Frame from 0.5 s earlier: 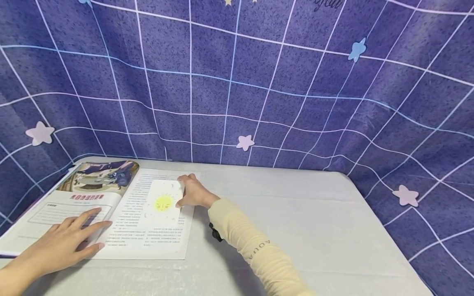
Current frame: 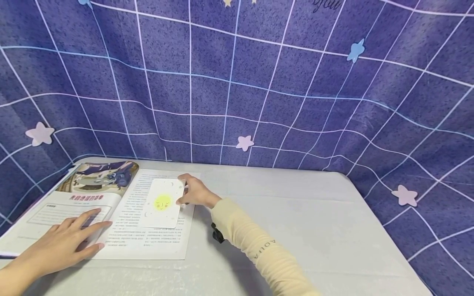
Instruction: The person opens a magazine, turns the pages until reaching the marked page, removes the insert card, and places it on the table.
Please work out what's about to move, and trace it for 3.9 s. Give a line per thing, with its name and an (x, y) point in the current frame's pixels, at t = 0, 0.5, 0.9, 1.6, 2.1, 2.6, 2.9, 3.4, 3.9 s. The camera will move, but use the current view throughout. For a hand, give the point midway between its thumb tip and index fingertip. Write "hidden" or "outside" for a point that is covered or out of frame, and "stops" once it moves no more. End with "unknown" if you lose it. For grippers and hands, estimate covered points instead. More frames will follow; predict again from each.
white card with yellow sun drawing: (162, 203) (163, 202) (166, 201) (178, 203) (190, 207) (201, 212) (206, 215) (214, 215) (215, 218)
right hand: (173, 190) (174, 188) (176, 186) (188, 189) (200, 193) (211, 198) (216, 201) (223, 202) (224, 204)

